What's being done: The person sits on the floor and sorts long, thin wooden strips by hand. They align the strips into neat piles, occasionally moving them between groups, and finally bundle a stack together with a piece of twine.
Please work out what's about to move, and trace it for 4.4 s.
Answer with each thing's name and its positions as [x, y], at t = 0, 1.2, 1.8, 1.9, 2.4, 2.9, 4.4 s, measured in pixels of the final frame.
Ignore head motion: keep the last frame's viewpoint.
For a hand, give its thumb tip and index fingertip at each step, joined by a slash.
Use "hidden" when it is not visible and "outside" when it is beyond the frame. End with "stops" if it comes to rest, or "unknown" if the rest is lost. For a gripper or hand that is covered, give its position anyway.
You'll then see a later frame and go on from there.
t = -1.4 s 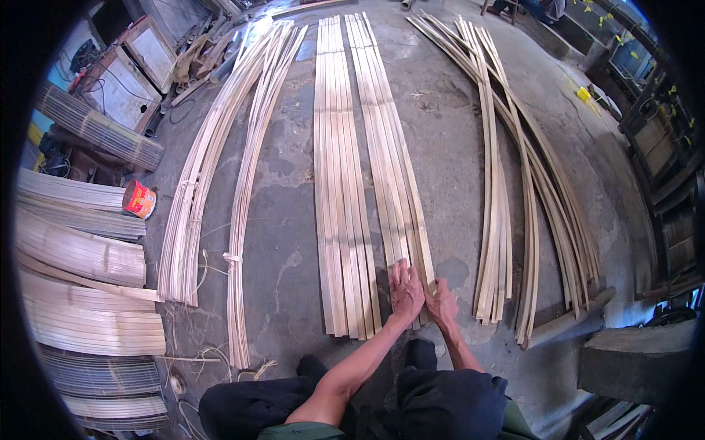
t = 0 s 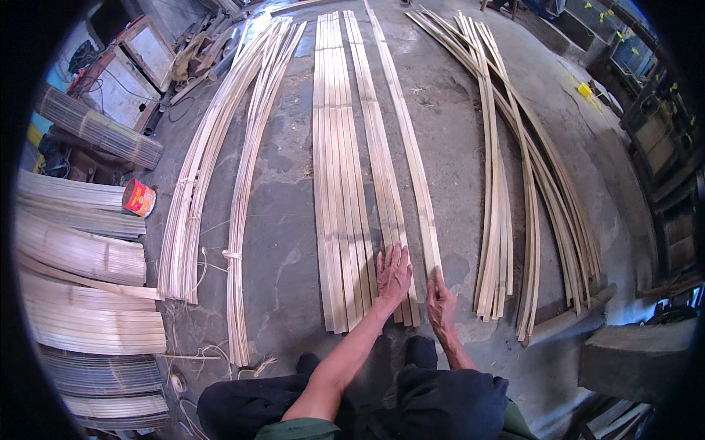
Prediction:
long thin bamboo strip: [410, 143] [420, 166] [413, 144] [418, 145] stops
long thin bamboo strip: [405, 143] [414, 166] [409, 144] [415, 145] [402, 153] [403, 157] [391, 148]
left hand: [409, 267]/[404, 247] [416, 275]/[414, 255] stops
right hand: [431, 285]/[438, 269] [420, 290]/[426, 275] [442, 285]/[445, 268] [443, 285]/[445, 271] [432, 288]/[435, 275] [427, 288]/[430, 274] [392, 292]/[398, 276]

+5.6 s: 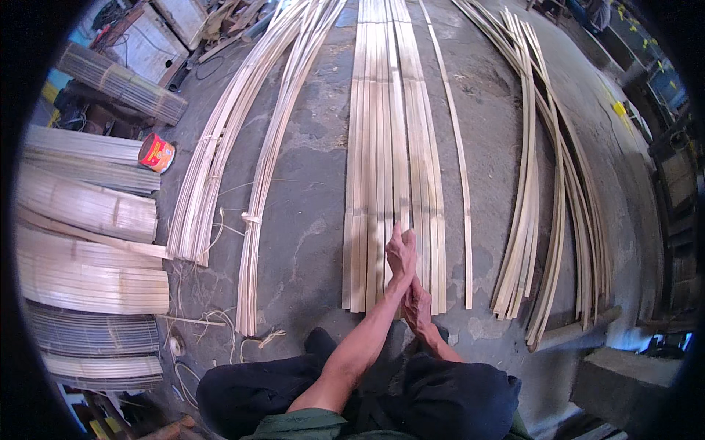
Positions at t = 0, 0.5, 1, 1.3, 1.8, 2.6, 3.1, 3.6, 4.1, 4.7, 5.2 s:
long thin bamboo strip: [398, 132] [361, 128] [396, 125] [418, 131] [431, 163] [432, 160] [431, 134] [431, 131] [422, 131] [423, 137] [436, 144]
long thin bamboo strip: hidden hidden hidden hidden hidden [413, 157] [413, 157] [409, 128] [404, 128] [408, 134] [414, 139]
left hand: [413, 232]/[396, 224] [365, 219]/[353, 209] [404, 230]/[394, 221] [425, 236]/[419, 222] [422, 255]/[420, 242] [418, 251]/[416, 238] [420, 251]/[408, 230] [411, 237]/[406, 234] [406, 235]/[401, 235] [411, 241]/[401, 235] [417, 246]/[406, 233]
right hand: [406, 285]/[410, 267] [402, 292]/[403, 276] [405, 286]/[407, 271] [428, 278]/[435, 263] [432, 276]/[438, 262] [434, 278]/[440, 264] [436, 279]/[445, 263] [437, 280]/[448, 263] [423, 277]/[430, 263] [417, 280]/[422, 266] [434, 279]/[445, 262]

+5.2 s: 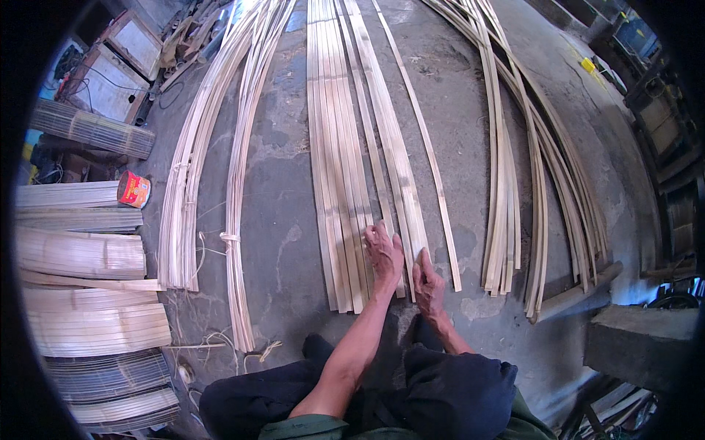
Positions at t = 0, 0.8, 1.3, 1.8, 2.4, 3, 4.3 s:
long thin bamboo strip: [395, 130] [399, 139] [409, 153] [389, 106] [392, 115] [400, 129] [389, 128]
long thin bamboo strip: [369, 130] [371, 137] [381, 151] [359, 123] stops
left hand: [396, 236]/[382, 225] [401, 235]/[391, 227] [402, 239]/[393, 236] [406, 237]/[401, 237] [414, 238]/[404, 242] [414, 239]/[400, 227] [411, 242]/[392, 222]
right hand: [417, 266]/[425, 248] [415, 266]/[420, 248] [416, 269]/[435, 243] [429, 252]/[431, 248] [434, 245]/[430, 253] [427, 248]/[434, 254] [432, 251]/[437, 235]

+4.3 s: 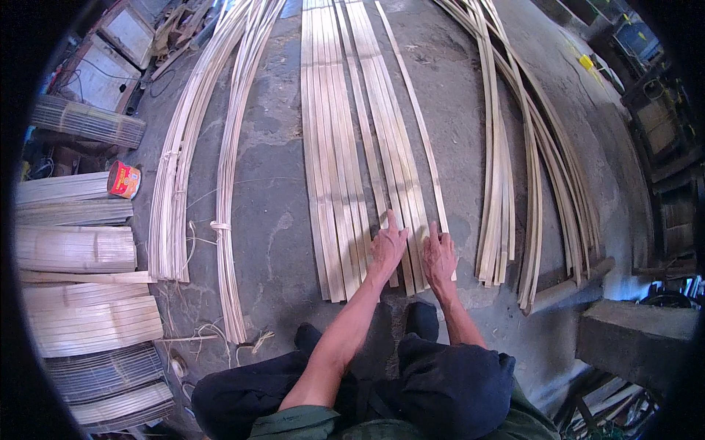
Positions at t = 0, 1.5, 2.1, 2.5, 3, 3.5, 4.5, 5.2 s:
long thin bamboo strip: [420, 121] [420, 121] [420, 121] [420, 121] [420, 121] [421, 102] [410, 107] [401, 101]
long thin bamboo strip: [366, 125] [362, 110] [365, 110] [370, 123] [377, 127] [370, 112] stops
left hand: [406, 231]/[387, 210] [389, 216]/[376, 207] [392, 219]/[378, 201] [395, 226]/[378, 208] [398, 226]/[381, 205] [405, 229]/[390, 205] [429, 252]/[425, 225] [427, 247]/[425, 225]
right hand: [427, 240]/[433, 224] [393, 268]/[391, 250] [394, 273]/[400, 249] [395, 280]/[401, 253] [397, 276]/[402, 251] [444, 250]/[454, 233] [435, 243]/[438, 228] [436, 242]/[440, 230]

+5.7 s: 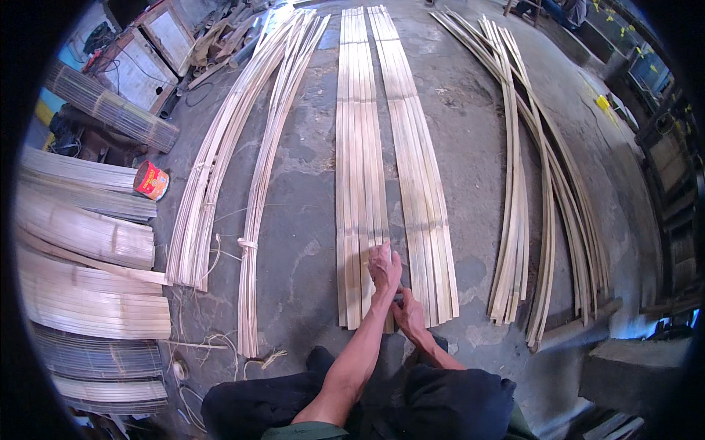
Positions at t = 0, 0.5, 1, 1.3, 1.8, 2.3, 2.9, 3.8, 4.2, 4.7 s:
long thin bamboo strip: [378, 145] [397, 148] [395, 150] [404, 150] [442, 150] [447, 152] [430, 147] stops
left hand: [396, 252]/[387, 241] [406, 245]/[402, 242] [407, 250]/[397, 233] [416, 243]/[409, 233] [448, 277]/[448, 257] [446, 289]/[449, 269] [352, 249]/[341, 239] [340, 250]/[333, 246] stops
right hand: [394, 302]/[399, 291] [407, 291]/[411, 278] [408, 291]/[412, 278] [414, 293]/[423, 279] [460, 275]/[465, 265] [458, 279]/[463, 267] [391, 295]/[394, 279] [391, 296]/[396, 279] [428, 288]/[429, 274] [455, 282]/[464, 269]

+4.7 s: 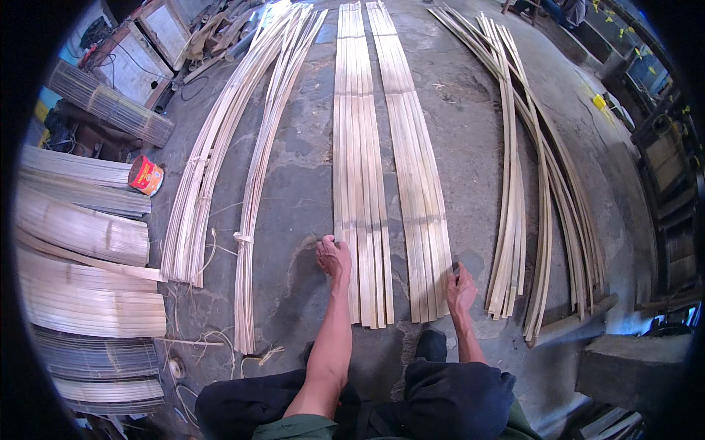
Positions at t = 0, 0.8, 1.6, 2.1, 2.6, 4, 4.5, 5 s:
long thin bamboo strip: [428, 143] [431, 139] [382, 145] [383, 140] [332, 139] [331, 173] [330, 171] [320, 154]
left hand: [340, 243]/[332, 238] [342, 244]/[332, 238] [388, 254]/[382, 239] [393, 226]/[391, 224] [335, 221]/[327, 211] [333, 239]/[326, 225] [330, 238]/[327, 229] [320, 224]/[321, 224]
right hand: [452, 277]/[461, 264] [446, 270]/[447, 270] [400, 282]/[401, 270] [405, 289]/[411, 271] [408, 294]/[406, 283] [413, 298]/[410, 289] [416, 295]/[414, 285] [410, 299]/[407, 288]

